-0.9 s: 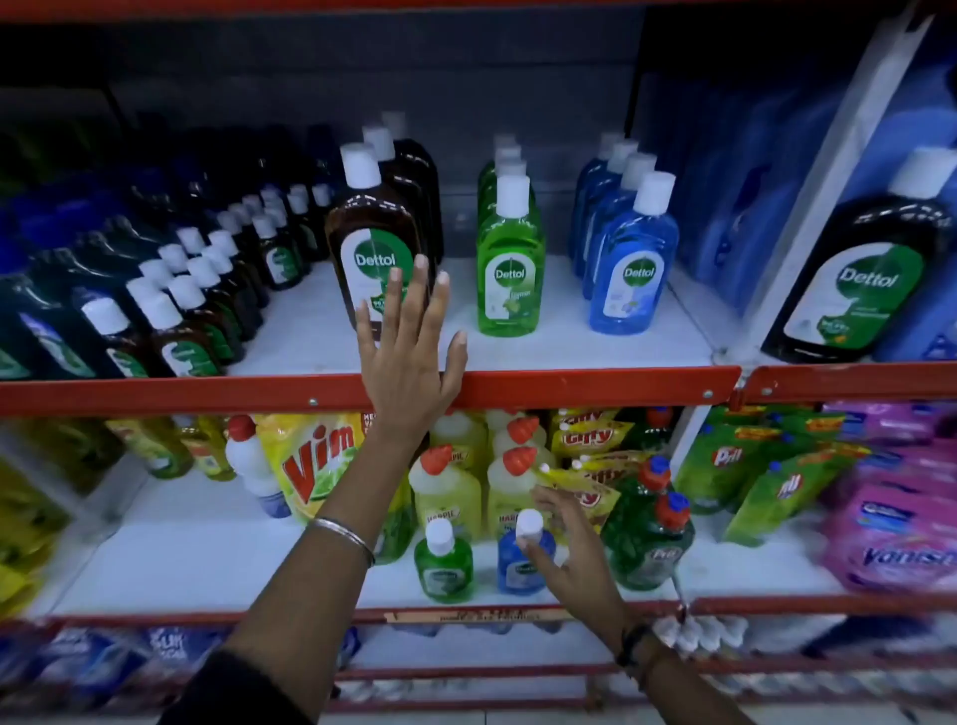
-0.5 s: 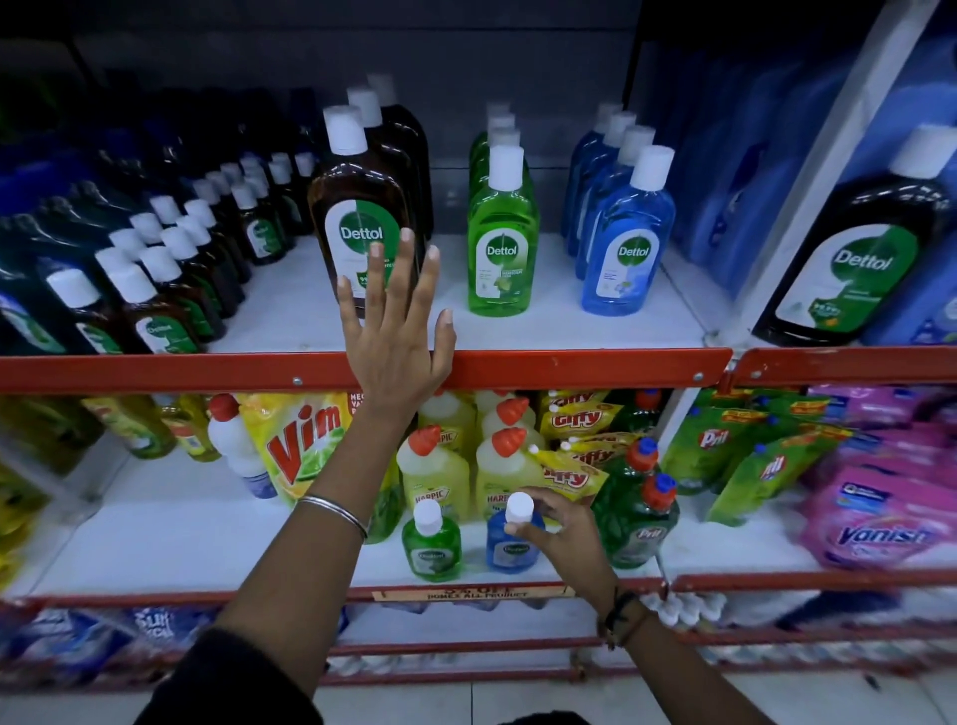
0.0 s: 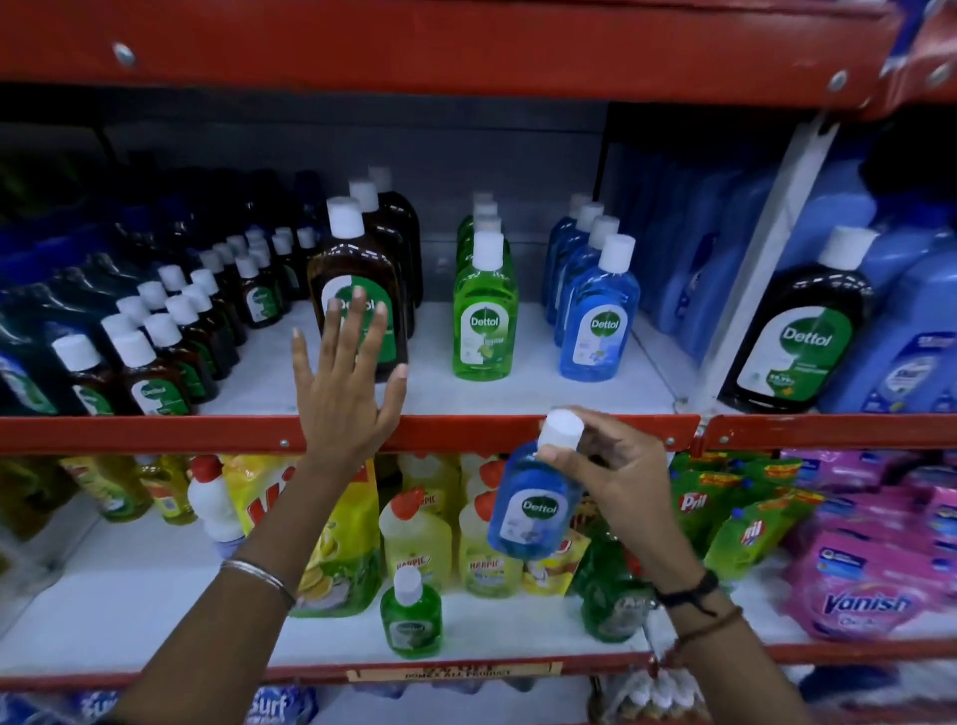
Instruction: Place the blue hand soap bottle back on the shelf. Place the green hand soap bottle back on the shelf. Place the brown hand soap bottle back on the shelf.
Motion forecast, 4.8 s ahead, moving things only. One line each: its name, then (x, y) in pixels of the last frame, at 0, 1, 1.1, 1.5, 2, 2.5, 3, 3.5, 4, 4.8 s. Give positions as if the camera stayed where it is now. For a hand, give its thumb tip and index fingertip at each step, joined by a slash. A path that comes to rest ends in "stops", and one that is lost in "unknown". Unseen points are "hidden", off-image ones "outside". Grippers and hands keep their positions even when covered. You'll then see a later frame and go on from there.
blue Dettol bottle with white cap: (537, 495) (617, 344) stops
green Dettol bottle with white cap: (411, 616) (411, 616) (411, 616) (411, 616) (407, 615) (468, 519) (503, 328) (482, 342) stops
left hand: (398, 360)/(375, 298) (395, 363)/(376, 300) (395, 363)/(376, 299) (379, 374)/(364, 317) (379, 377)/(363, 318) (380, 379)/(364, 319) (381, 377)/(363, 317) (380, 378)/(364, 319) (379, 382)/(364, 324) (382, 382)/(357, 328)
right hand: (540, 448)/(551, 411) (616, 281)/(631, 257) (620, 292)/(646, 261) (484, 497)/(490, 457) (390, 604)/(399, 566) (471, 469)/(477, 425) (521, 249)/(532, 217) (477, 277)/(493, 245) (632, 283)/(654, 258) (816, 262)/(845, 242)

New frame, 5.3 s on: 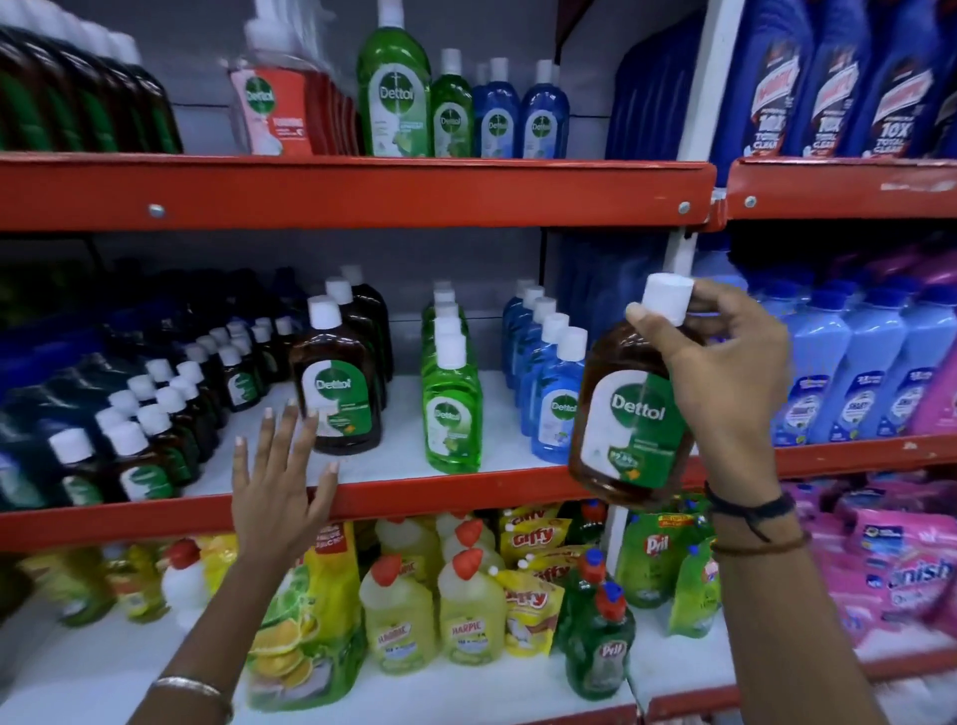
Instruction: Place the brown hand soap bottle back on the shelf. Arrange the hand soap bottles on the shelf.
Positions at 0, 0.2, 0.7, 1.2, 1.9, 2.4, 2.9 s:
large brown Dettol bottle with white cap: (636, 407) (483, 430) (324, 400) (316, 410) stops
left hand: (329, 461)/(308, 408) (266, 459)/(242, 409) (260, 455)/(242, 399) (259, 454)/(243, 400) (232, 413)/(258, 376) (274, 413)/(276, 378) (399, 395)/(423, 366)
right hand: (634, 299)/(669, 283) (469, 324)/(499, 308) (290, 321)/(327, 301) (276, 342)/(312, 321) (362, 410)/(363, 397) (375, 431)/(384, 409) (478, 428)/(474, 398)

